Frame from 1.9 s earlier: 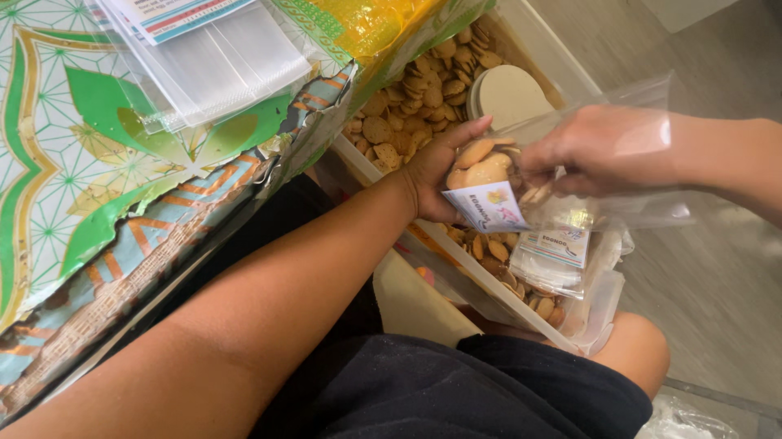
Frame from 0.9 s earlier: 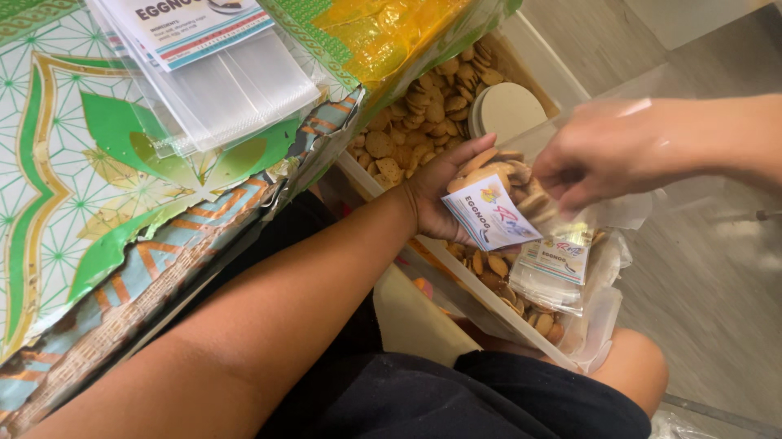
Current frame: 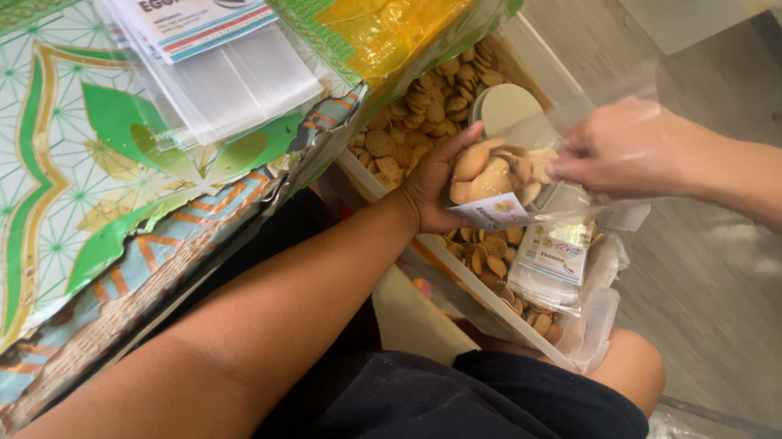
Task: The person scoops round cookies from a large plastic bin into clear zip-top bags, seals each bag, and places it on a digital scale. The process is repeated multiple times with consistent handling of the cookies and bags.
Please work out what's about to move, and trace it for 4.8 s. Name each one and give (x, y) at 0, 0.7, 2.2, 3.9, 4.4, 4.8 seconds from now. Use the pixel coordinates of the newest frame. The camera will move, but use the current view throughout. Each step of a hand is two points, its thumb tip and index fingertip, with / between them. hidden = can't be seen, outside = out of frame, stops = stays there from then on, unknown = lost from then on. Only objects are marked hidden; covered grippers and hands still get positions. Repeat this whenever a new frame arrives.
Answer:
clear labeled bag of cookies: (519, 177) (506, 173) (578, 102) stops
left hand: (476, 126)/(521, 152) (455, 114)/(500, 137) (450, 148)/(442, 136) (449, 167)/(439, 156) stops
right hand: (557, 169)/(583, 176) (623, 145)/(586, 135) (610, 112)/(627, 101) unknown

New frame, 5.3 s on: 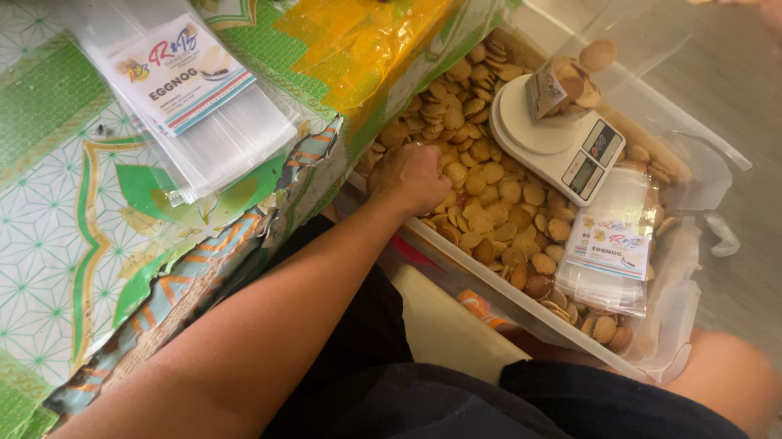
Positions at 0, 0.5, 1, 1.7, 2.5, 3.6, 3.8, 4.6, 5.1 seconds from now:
small handful of round cookies: hidden hidden hidden hidden (507, 234) (695, 94) (554, 227) hidden hidden
left hand: (442, 177)/(433, 166) (440, 182)/(433, 170) (439, 182)/(431, 170) (437, 186)/(431, 173) (440, 190)/(431, 176) stops
right hand: (640, 63)/(641, 37) (665, 70)/(661, 46) (644, 75)/(637, 52) (474, 263)/(462, 235) (512, 219)/(501, 216) (711, 78)/(704, 72) (565, 222)/(559, 201) (681, 76)/(701, 59) (489, 261)/(488, 250)

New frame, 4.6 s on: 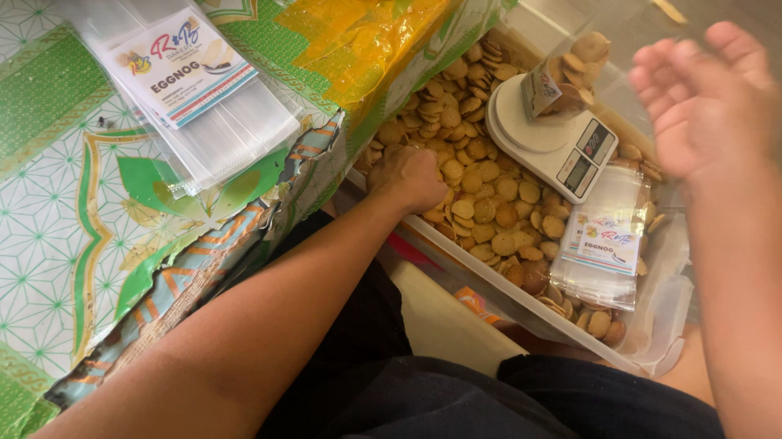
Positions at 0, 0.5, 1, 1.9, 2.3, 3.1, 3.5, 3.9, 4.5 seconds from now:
clear labeled bag of cookies: (566, 79) (566, 79) (566, 79) (565, 134) (560, 185) (547, 193) (548, 193) (546, 192) (540, 184)
left hand: (436, 185)/(429, 174) (439, 184)/(429, 174) (439, 185)/(429, 171) (491, 117)/(546, 160) (509, 138)/(574, 175) (503, 164)/(542, 170) (495, 157)/(540, 166) (498, 167)/(532, 156) (490, 160)/(524, 154)
right hand: (675, 68)/(695, 51) (486, 254)/(484, 244) (484, 232)/(483, 219) (664, 87)/(661, 94) (728, 162)/(666, 162) (557, 179)/(570, 194) (570, 179)/(562, 192) (574, 167)/(571, 185) (600, 135)/(578, 149)

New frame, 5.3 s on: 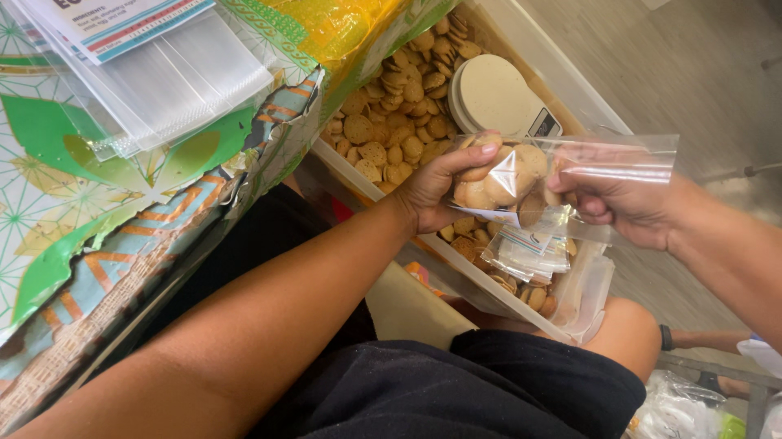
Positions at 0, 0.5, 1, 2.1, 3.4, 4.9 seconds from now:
left hand: (491, 148)/(507, 142) (489, 144)/(508, 139) (484, 130)/(521, 150) (469, 122)/(516, 145) (483, 133)/(535, 163) (483, 132)/(535, 185)
right hand: (550, 185)/(556, 175) (549, 191)/(548, 182) (572, 156)/(576, 142) (605, 144)/(599, 122) (582, 173)/(566, 147) (564, 213)/(588, 191)

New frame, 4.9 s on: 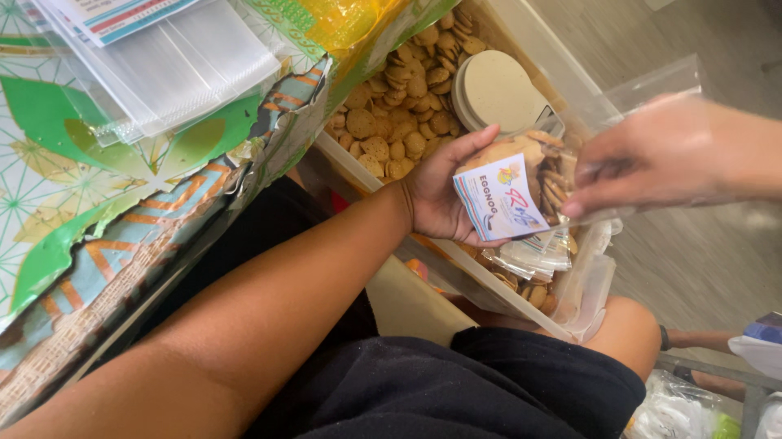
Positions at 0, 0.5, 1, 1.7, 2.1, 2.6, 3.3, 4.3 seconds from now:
clear labeled bag of cookies: (538, 180) (537, 180) (546, 180) (546, 184) (542, 182) (533, 197) (540, 162) (538, 170)
left hand: (493, 124)/(542, 179) (493, 120)/(547, 186) (501, 131)/(544, 182) (503, 128)/(550, 197) (499, 126)/(545, 185) (505, 135)/(547, 218) (462, 102)/(507, 124) (499, 123)/(534, 157)
right hand: (572, 208)/(596, 187) (571, 161)/(578, 183) (567, 180)/(573, 177) (554, 155)/(555, 179) (563, 177)/(582, 190) (533, 197)/(540, 213) (613, 108)/(594, 124) (594, 149)/(584, 163)

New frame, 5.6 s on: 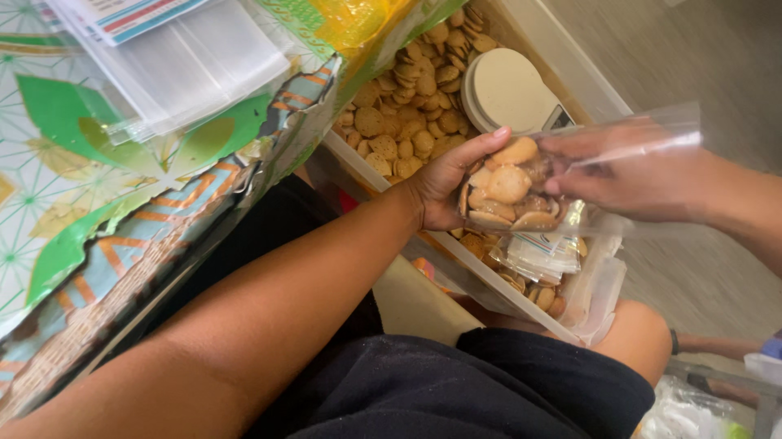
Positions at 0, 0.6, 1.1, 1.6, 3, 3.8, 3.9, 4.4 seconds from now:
clear labeled bag of cookies: (538, 179) (530, 150) (620, 117) (597, 102) hidden outside stops
empty clear bag with eggnog label: hidden hidden hidden hidden (562, 225) (572, 227) (609, 237) (595, 250)
left hand: (502, 129)/(547, 151) (467, 82)/(556, 137) (518, 70)/(605, 134) (499, 73)/(586, 130) (481, 163)/(485, 179) (636, 162)/(617, 151) (640, 177)/(623, 172) (659, 191)/(665, 166)
right hand: (560, 190)/(553, 146) (685, 146)/(676, 130) (761, 143)/(766, 137) (703, 103)/(710, 80) (576, 210)/(615, 195) (632, 200)/(629, 188) (652, 190)/(656, 184) (643, 208)/(652, 199)

